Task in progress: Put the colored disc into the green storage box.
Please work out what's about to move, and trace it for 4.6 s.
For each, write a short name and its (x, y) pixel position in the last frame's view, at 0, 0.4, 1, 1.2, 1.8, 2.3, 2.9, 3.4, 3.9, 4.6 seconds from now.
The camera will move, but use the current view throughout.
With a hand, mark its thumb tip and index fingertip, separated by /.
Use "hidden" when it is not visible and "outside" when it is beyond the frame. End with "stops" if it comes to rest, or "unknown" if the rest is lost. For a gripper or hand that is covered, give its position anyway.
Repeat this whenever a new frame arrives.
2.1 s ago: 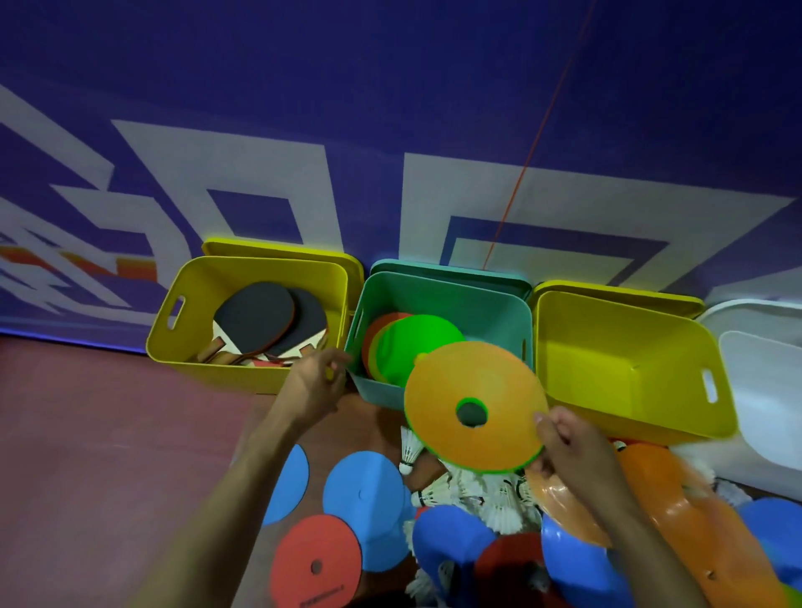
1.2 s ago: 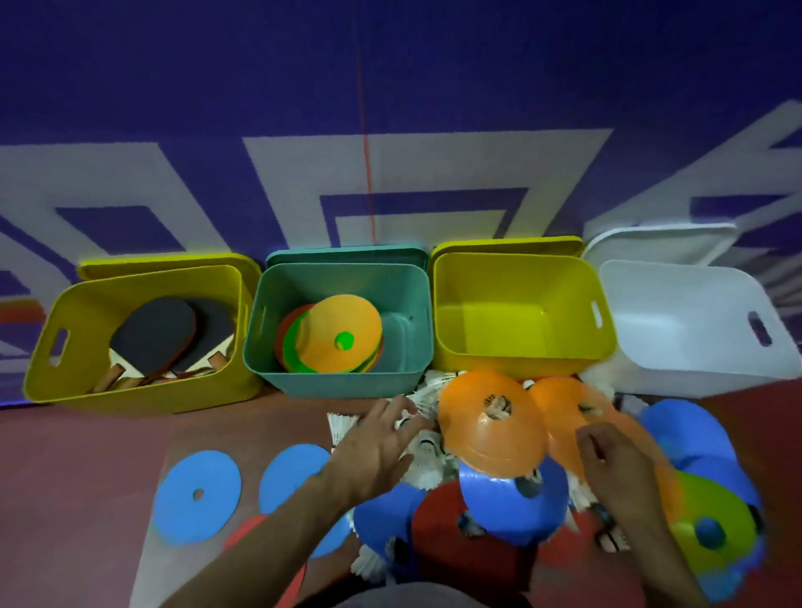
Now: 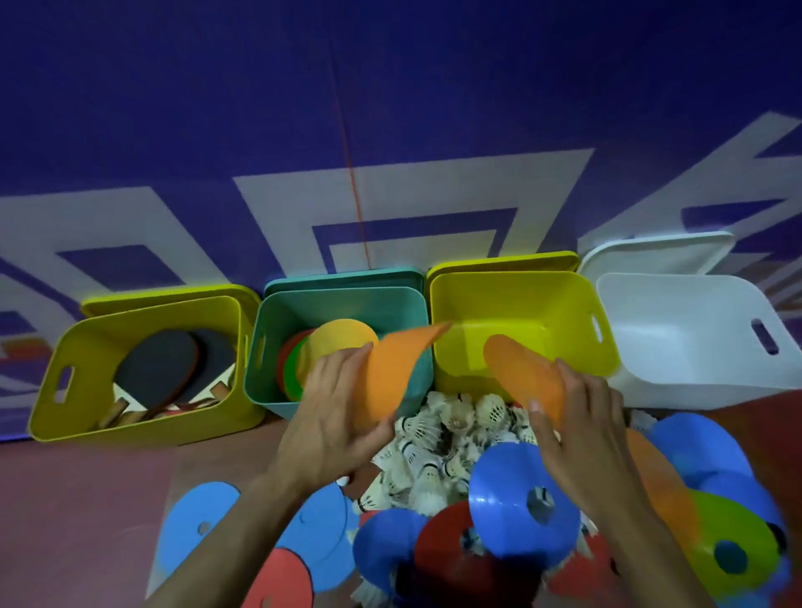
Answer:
orange disc: (391, 370) (313, 335) (329, 321) (317, 353) hidden hidden hidden hidden hidden hidden
orange disc: (526, 377) (400, 397) (390, 361) (387, 353) (326, 358) (326, 358) (326, 358) (326, 358) (326, 358) hidden
blue disc: (390, 548) (390, 548) (390, 548) (390, 548) (390, 548) (390, 548) (406, 557) (352, 401) (334, 356) (297, 380)
blue disc: (523, 503) (523, 503) (523, 503) (523, 503) (523, 503) (519, 502) (519, 485) (455, 404) (439, 390) (310, 341)
left hand: (393, 413)/(374, 348) (282, 316)/(288, 330) (305, 300)/(293, 293) (296, 325)/(284, 316) (303, 468)/(311, 455) (354, 576)/(373, 541) (379, 553)/(375, 549) (316, 453)/(318, 450) (324, 379)/(317, 371) (230, 488)/(241, 491)
right hand: (534, 406)/(557, 367) (427, 364)/(433, 379) (434, 341)/(442, 325) (429, 340)/(437, 319) (444, 396)/(457, 366) (494, 541)/(528, 479) (476, 552)/(523, 467) (436, 461)/(465, 391) (424, 428)/(452, 366) (329, 353)/(355, 311)

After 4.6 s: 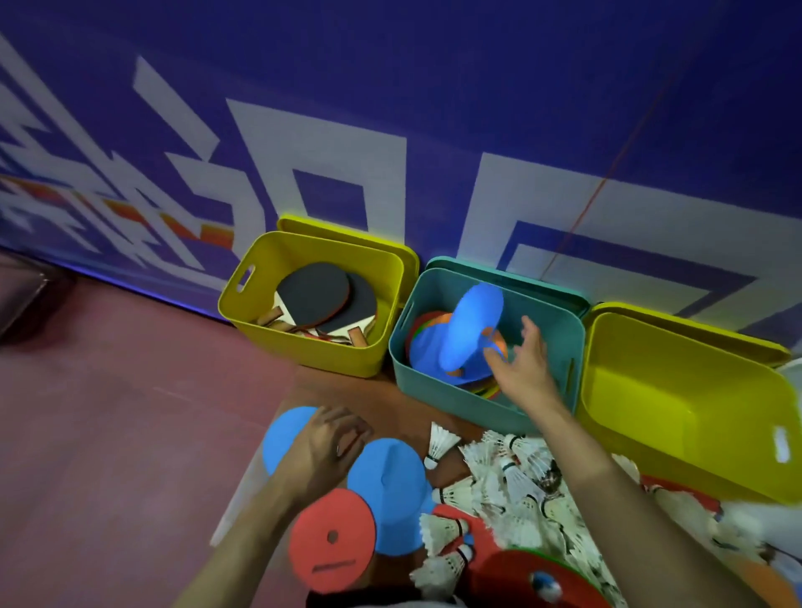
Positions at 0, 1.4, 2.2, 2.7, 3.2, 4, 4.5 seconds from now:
blue disc: (471, 327) (505, 343) (505, 343) (505, 343) hidden hidden hidden
red disc: (539, 584) (539, 561) (459, 333) (435, 335) stops
green disc: hidden outside (534, 429) (540, 421) (475, 342) stops
left hand: (370, 429)/(372, 436) (519, 522)/(497, 513) (418, 308)/(411, 313) (429, 324)/(427, 322) (393, 414)/(404, 405) (643, 556)/(660, 561) outside
right hand: (486, 347)/(521, 316) (626, 553)/(641, 572) (632, 458)/(631, 466) (641, 456)/(640, 469) (567, 443)/(555, 444) outside outside

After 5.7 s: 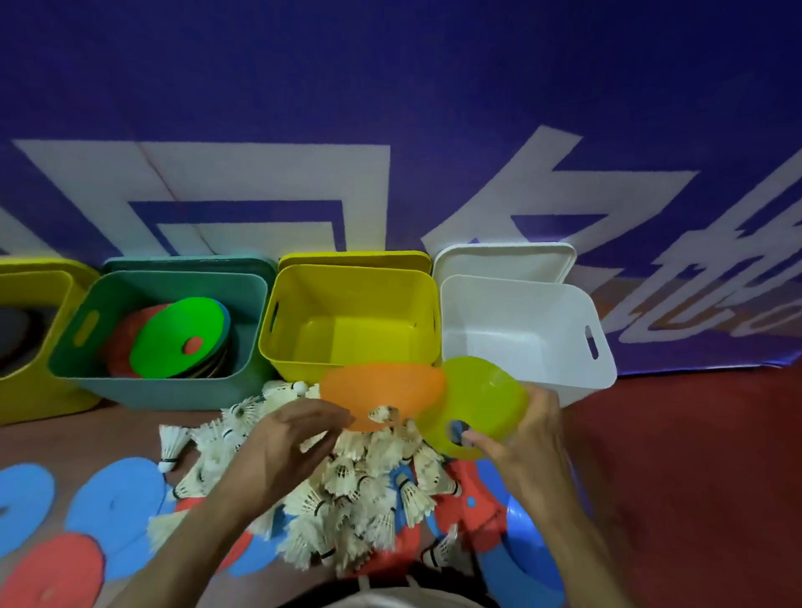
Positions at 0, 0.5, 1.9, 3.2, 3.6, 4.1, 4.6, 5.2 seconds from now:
orange disc: (382, 394) (144, 356) hidden hidden hidden hidden hidden hidden
yellow disc: (467, 406) (361, 317) (177, 343) stops
blue disc: (525, 446) (525, 446) (525, 446) (527, 449) (528, 441) (377, 405) (93, 333) (131, 333)
blue disc: (533, 539) (533, 539) (533, 539) (552, 513) (557, 506) (457, 402) (266, 361) (235, 312)
left hand: (340, 431)/(353, 420) (67, 426)/(87, 404) (113, 446)/(121, 458) (486, 478)/(499, 477) (498, 465)/(511, 464) (334, 450)/(352, 439) (62, 385)/(83, 370) (96, 399)/(106, 379)
right hand: (464, 428)/(505, 404) (332, 390)/(319, 388) (232, 419)/(226, 417) (516, 563)/(544, 505) (532, 550)/(574, 484) (465, 428)/(471, 380) (277, 324)/(272, 288) (215, 343)/(230, 312)

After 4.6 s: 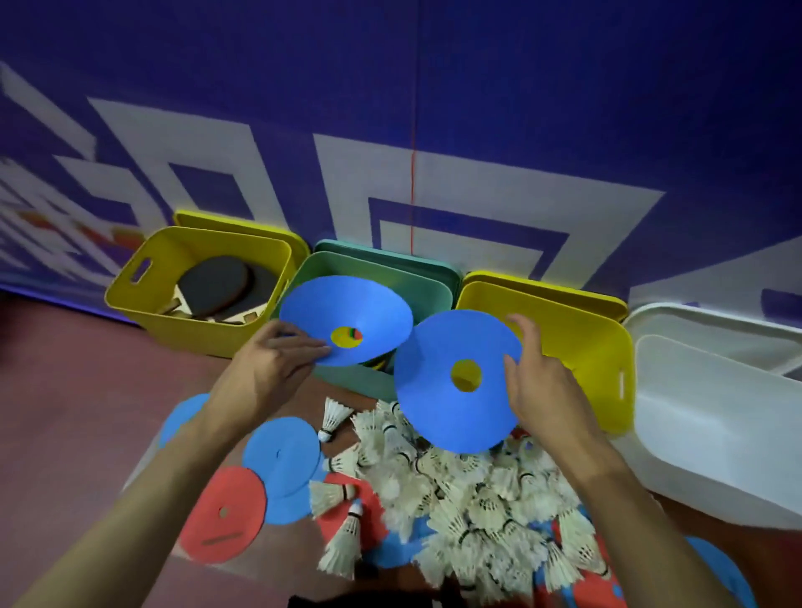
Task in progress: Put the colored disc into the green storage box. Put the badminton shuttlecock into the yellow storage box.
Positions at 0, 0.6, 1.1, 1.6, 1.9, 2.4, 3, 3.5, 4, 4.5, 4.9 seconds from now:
blue disc: (460, 380) (429, 320) (352, 320) stops
white shuttlecock: hidden hidden hidden (400, 446) (395, 445) (438, 373) (460, 370) (476, 368) stops
white shuttlecock: hidden hidden hidden hidden (430, 460) (470, 446) (523, 371) (547, 373) stops
white shuttlecock: hidden hidden hidden hidden hidden hidden hidden (470, 455) (464, 454) (520, 349) (533, 389)
white shuttlecock: hidden hidden hidden hidden hidden hidden hidden (391, 447) (389, 437) (431, 357) (503, 351)
left hand: (317, 362)/(325, 350) (313, 372)/(319, 354) (325, 477)/(335, 448) (389, 463)/(395, 463) (368, 443)/(380, 436) (428, 353)/(442, 349) (400, 417)/(411, 390) (370, 461)/(385, 439) (385, 452)/(387, 423) (433, 369)/(435, 340) (457, 382)/(466, 371)
right hand: (507, 358)/(510, 320) (442, 358)/(451, 329) (442, 432)/(438, 412) (453, 501)/(443, 473) (433, 497)/(426, 476) (498, 482)/(484, 454) (537, 412)/(528, 387) (475, 479)/(469, 461) (479, 477)/(473, 455) (541, 401)/(531, 371) (520, 468)/(507, 456)

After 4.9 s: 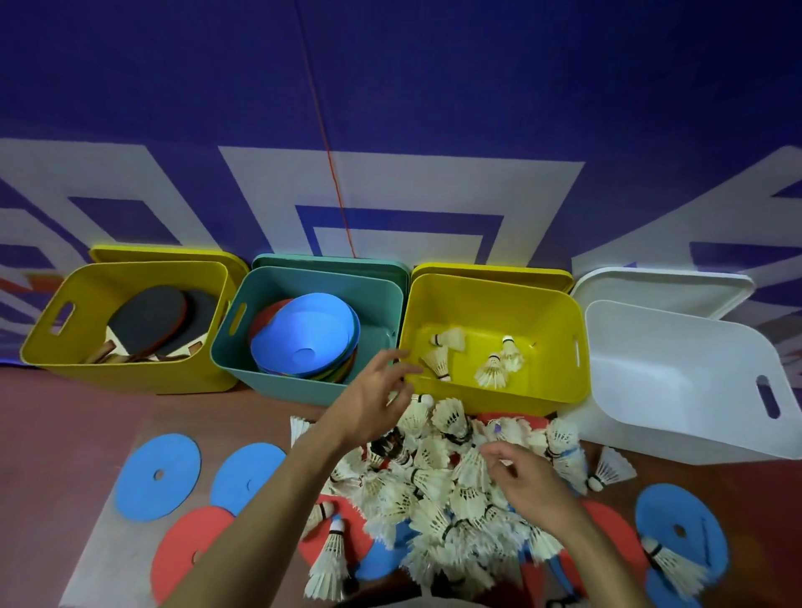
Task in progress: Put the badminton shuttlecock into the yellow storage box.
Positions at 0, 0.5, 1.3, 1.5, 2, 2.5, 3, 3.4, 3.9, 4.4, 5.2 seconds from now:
black shuttlecock: (387, 444) (387, 444) (456, 423) (429, 416) (450, 303) (432, 335) stops
white shuttlecock: hidden (446, 416) (498, 403) (545, 379) (534, 352) (518, 382) stops
white shuttlecock: hidden hidden hidden hidden hidden hidden (450, 428) (445, 431) (446, 313) (449, 364) (449, 364)
white shuttlecock: hidden hidden hidden hidden hidden (506, 424) (507, 423) (526, 412) (511, 307) (485, 351) (485, 351)
white shuttlecock: hidden hidden hidden hidden hidden hidden hidden hidden hidden (416, 419) (425, 382)
left hand: (412, 383)/(421, 370) (360, 458)/(369, 447) (464, 445)/(449, 414) (439, 438)/(417, 437) (462, 323)/(430, 300) (436, 442)/(432, 438) (463, 481)/(472, 450) (456, 419)/(452, 423) (451, 301)/(432, 283) (417, 437)/(412, 411) (434, 391)/(428, 396)
right hand: (487, 457)/(475, 447) (449, 440)/(438, 405) (501, 415)/(502, 403) (544, 395)/(541, 386) (560, 361)/(562, 338) (503, 462)/(491, 442) (511, 458)/(505, 441) (535, 454)/(525, 425) (541, 349)/(526, 322) (499, 481)/(487, 466) (472, 453)/(479, 427)

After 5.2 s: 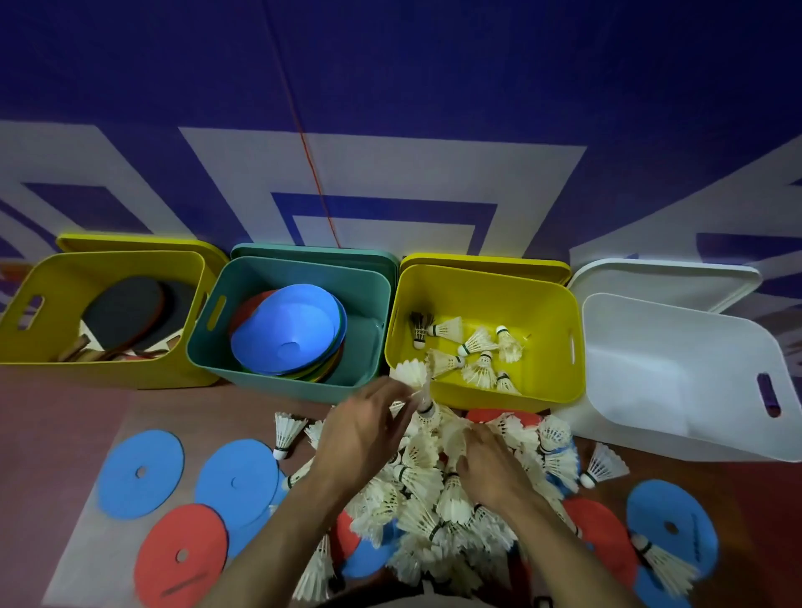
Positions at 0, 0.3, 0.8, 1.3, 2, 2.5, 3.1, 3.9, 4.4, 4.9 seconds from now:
white shuttlecock: (412, 381) (428, 312) (466, 322) stops
white shuttlecock: (456, 438) (465, 439) (539, 355) hidden hidden hidden hidden hidden hidden hidden
white shuttlecock: hidden hidden hidden (360, 416) (370, 408) (348, 411) (453, 322) (441, 328) (434, 332) (434, 332)
white shuttlecock: hidden hidden hidden (394, 405) (394, 398) (394, 396) (528, 440) (502, 403) (487, 382) (487, 382)
black shuttlecock: (373, 446) (373, 446) (373, 446) (373, 446) (373, 446) (373, 446) (373, 446) (373, 446) (373, 442) (351, 397)
left hand: (418, 397)/(413, 402) (439, 331)/(432, 325) (388, 412)/(394, 405) (344, 432)/(349, 422) (352, 424)/(354, 417) (340, 439)/(340, 435) (438, 339)/(446, 332) (335, 464)/(344, 440) (384, 468)/(392, 457) (354, 435)/(367, 416)
right hand: (460, 453)/(468, 426) (474, 451)/(480, 420) (549, 390)/(555, 344) (413, 457)/(406, 442) (414, 434)/(400, 423) (426, 437)/(404, 418) (520, 486)/(507, 462) (443, 401)/(440, 371) (430, 500)/(420, 482) (403, 494)/(407, 462)

